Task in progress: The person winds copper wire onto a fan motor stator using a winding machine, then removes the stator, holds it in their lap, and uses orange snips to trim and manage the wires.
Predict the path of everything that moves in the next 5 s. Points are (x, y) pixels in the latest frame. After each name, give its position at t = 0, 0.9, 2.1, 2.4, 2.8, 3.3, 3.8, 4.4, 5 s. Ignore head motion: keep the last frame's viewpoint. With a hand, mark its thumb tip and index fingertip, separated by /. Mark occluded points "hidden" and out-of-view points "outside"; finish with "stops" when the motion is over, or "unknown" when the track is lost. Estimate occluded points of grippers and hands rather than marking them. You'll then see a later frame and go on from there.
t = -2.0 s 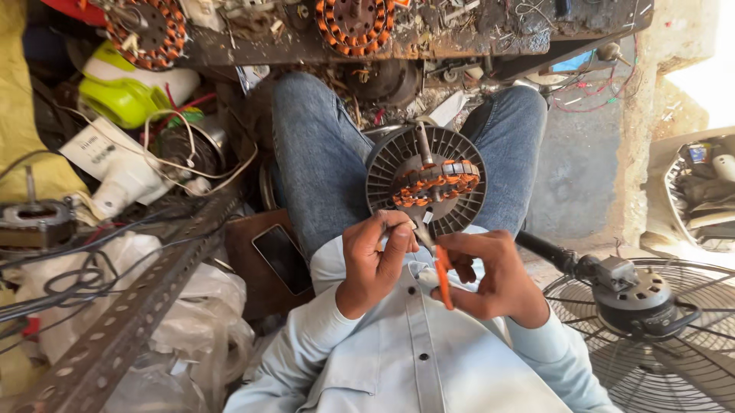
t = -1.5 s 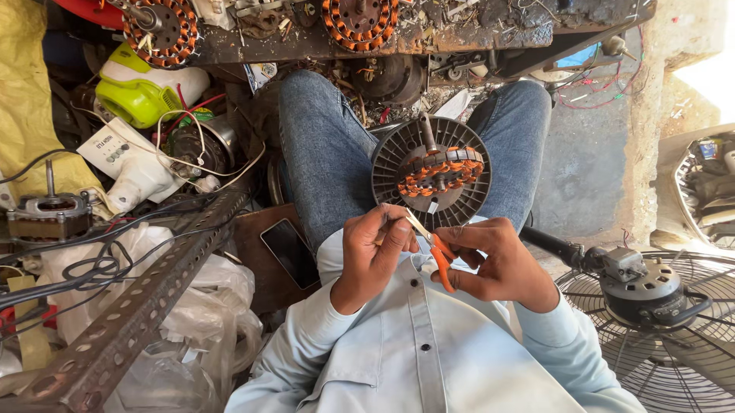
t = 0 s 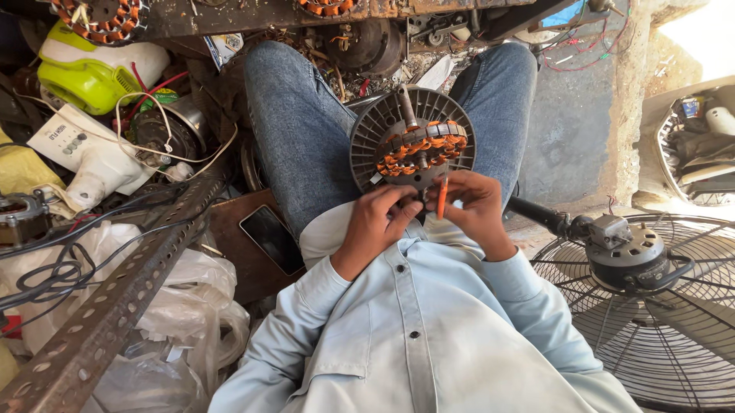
orange-handled scissors: (441, 197) (425, 224) (466, 165) (456, 173) (455, 140) stops
left hand: (418, 205)/(412, 194) (395, 192)/(398, 192) (369, 182)/(370, 172) (347, 184)/(347, 177) (296, 125)/(314, 113) (294, 155)/(311, 143) (297, 169)/(315, 159) (298, 150)/(315, 139) (276, 137)/(290, 121)
right hand: (436, 203)/(439, 179) (421, 251)/(415, 214) (468, 176)/(478, 166) (458, 186)/(467, 179) (287, 302)/(262, 309) (193, 360)/(143, 384) (227, 341)/(187, 356) (226, 316)/(197, 331) (266, 291)/(249, 301)

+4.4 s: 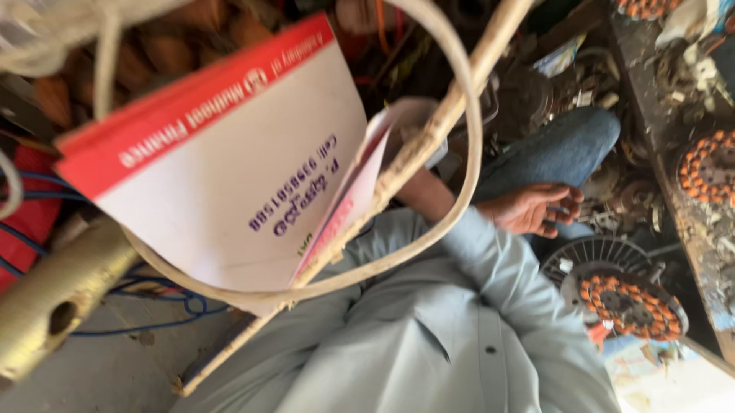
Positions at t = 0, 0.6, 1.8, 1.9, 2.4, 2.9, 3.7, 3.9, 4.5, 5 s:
left hand: (567, 191)/(580, 203) (578, 169)/(598, 178) (620, 175)/(639, 188) (617, 177)/(637, 189) (615, 179)/(633, 189) (613, 179)/(632, 190) (606, 180)/(623, 192) (603, 178)/(620, 189) (592, 185)/(602, 194) (594, 278)/(597, 272)
right hand: (382, 167)/(366, 149) (388, 181)/(376, 170) (369, 163)/(359, 156) (368, 164)/(359, 156) (362, 160)/(355, 145) (364, 153)/(360, 139) (373, 126)/(371, 106) (367, 124)/(367, 115) (557, 283)/(564, 271) (586, 331)/(609, 319)

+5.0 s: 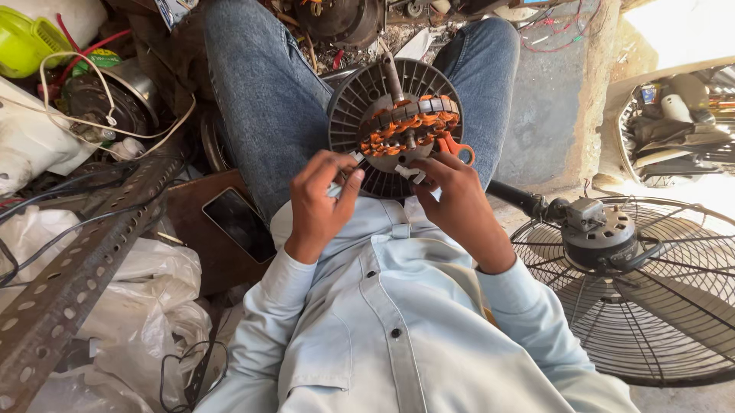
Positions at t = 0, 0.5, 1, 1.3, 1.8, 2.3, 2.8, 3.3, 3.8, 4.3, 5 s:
orange-handled scissors: (452, 147) (452, 147) (452, 147) (452, 147) (452, 147) (452, 147) (468, 154) (413, 246) (413, 239) (404, 234) (412, 185)
left hand: (359, 171)/(354, 165) (397, 200)/(392, 185) (396, 194)/(390, 191) (397, 200)/(390, 196) (398, 205)/(392, 203) (394, 203)/(393, 207) (395, 211)/(391, 213) (383, 207)/(379, 209) (374, 204)/(371, 211) (368, 201)/(367, 212) (350, 162)/(339, 165)
right hand: (421, 186)/(410, 162) (422, 191)/(416, 156) (398, 203)/(400, 182) (399, 208)/(401, 197) (403, 211)/(410, 195) (426, 196)/(439, 180) (453, 173)/(459, 147) (401, 279)/(396, 234) (411, 259)/(410, 240) (399, 257)/(408, 241) (413, 190)/(414, 173)

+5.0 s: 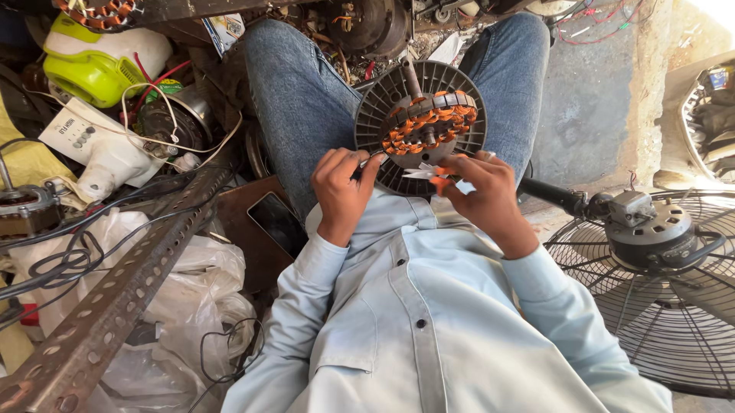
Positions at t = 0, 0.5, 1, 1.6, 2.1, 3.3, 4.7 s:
orange-handled scissors: (439, 178) (433, 174) (469, 162) (448, 205) (428, 209) (432, 224) (472, 171)
left hand: (378, 156)/(367, 158) (375, 154)/(369, 151) (373, 152)/(370, 143) (399, 200)/(401, 195) (399, 206)/(400, 204) (407, 192)/(403, 194) (379, 180)/(381, 174)
right hand: (442, 184)/(443, 166) (436, 181)/(437, 161) (456, 166)/(467, 145) (440, 213)/(447, 194) (407, 217)/(422, 192) (425, 255)/(431, 228) (474, 182)/(478, 160)

